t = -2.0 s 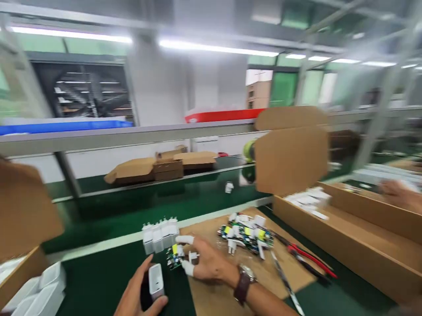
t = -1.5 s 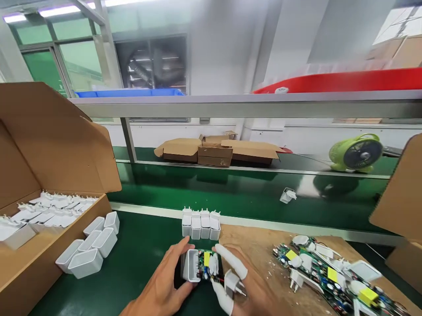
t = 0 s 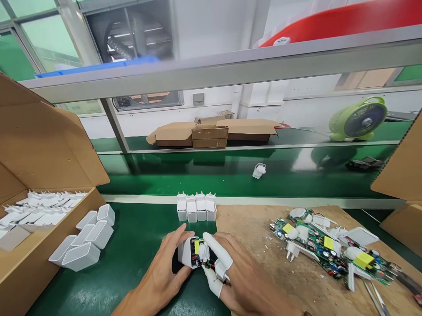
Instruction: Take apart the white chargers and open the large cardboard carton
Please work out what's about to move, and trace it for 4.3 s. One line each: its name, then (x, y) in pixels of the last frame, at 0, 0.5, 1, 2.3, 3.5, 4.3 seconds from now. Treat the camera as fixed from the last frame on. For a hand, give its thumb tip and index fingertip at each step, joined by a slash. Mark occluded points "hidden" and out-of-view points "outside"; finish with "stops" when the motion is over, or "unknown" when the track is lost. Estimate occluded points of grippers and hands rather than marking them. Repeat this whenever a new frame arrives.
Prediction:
white charger housing: (187, 252) (198, 261) (193, 259) (197, 253) (202, 255) (203, 250)
circuit board with white plug cap: (200, 252) (194, 256) (189, 255) hidden hidden hidden
left hand: (186, 261)/(184, 226) (192, 272)/(192, 231) (188, 271)/(192, 240) (190, 261)/(195, 238) (197, 263)/(186, 230) (195, 267)/(204, 245)
right hand: (220, 270)/(199, 233) (206, 271)/(196, 250) (206, 264)/(190, 253) (210, 264)/(194, 250) (208, 243)/(197, 248) (209, 262)/(204, 253)

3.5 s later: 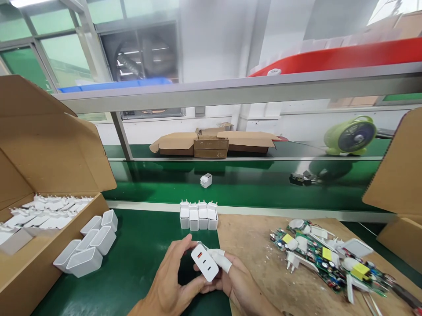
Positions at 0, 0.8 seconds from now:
left hand: (199, 271)/(190, 236) (197, 276)/(206, 252)
right hand: (211, 250)/(200, 256) (211, 270)/(206, 261)

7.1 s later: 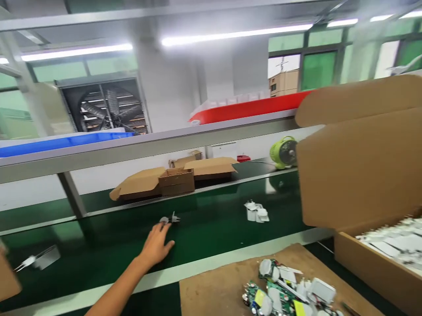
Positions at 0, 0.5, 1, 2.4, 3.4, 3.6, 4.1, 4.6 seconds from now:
white charger housing: (166, 221) (189, 227) hidden hidden hidden hidden hidden hidden
left hand: (171, 242)/(172, 225) (185, 227)/(182, 222) (153, 291)/(153, 273) outside/(142, 308) outside outside outside outside

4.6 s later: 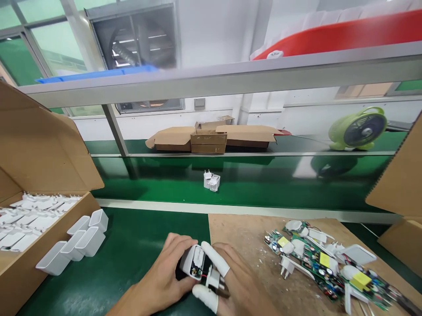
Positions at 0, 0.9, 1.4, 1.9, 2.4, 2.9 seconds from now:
white charger housing: (189, 262) (198, 261) (192, 261) (198, 260) (198, 259) (195, 262)
circuit board with white plug cap: (200, 264) (191, 259) (194, 247) (194, 248) (192, 249) (196, 240)
left hand: (196, 271)/(200, 246) (193, 258)/(185, 255) (171, 226)/(177, 238) (189, 267)/(198, 246) (190, 260)/(189, 253) (198, 283)/(192, 239)
right hand: (208, 276)/(199, 244) (212, 271)/(194, 259) (212, 268)/(192, 257) (217, 277)/(192, 261) (209, 270)/(199, 250) (200, 264)/(195, 253)

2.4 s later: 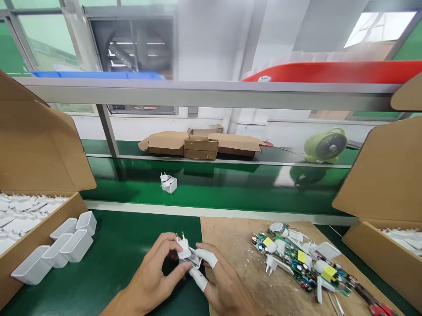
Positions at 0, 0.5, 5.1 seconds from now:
white charger housing: (191, 259) (189, 263) (182, 267)
circuit board with white plug cap: (185, 250) (189, 241) hidden
metal tweezers: (336, 304) (336, 304) (260, 297)
left hand: (184, 261)/(183, 254) (191, 283)/(187, 240) (179, 267)/(182, 244)
right hand: (201, 270)/(192, 251) (194, 264)/(188, 254) (243, 290)/(243, 288)

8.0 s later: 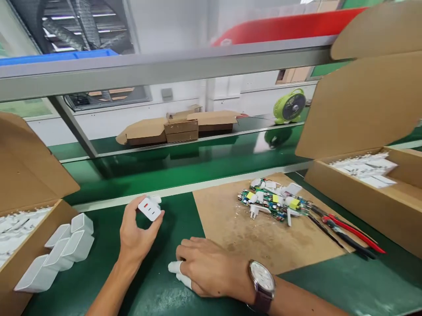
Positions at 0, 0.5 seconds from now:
right hand: (181, 278)/(186, 274) (176, 253)/(188, 253)

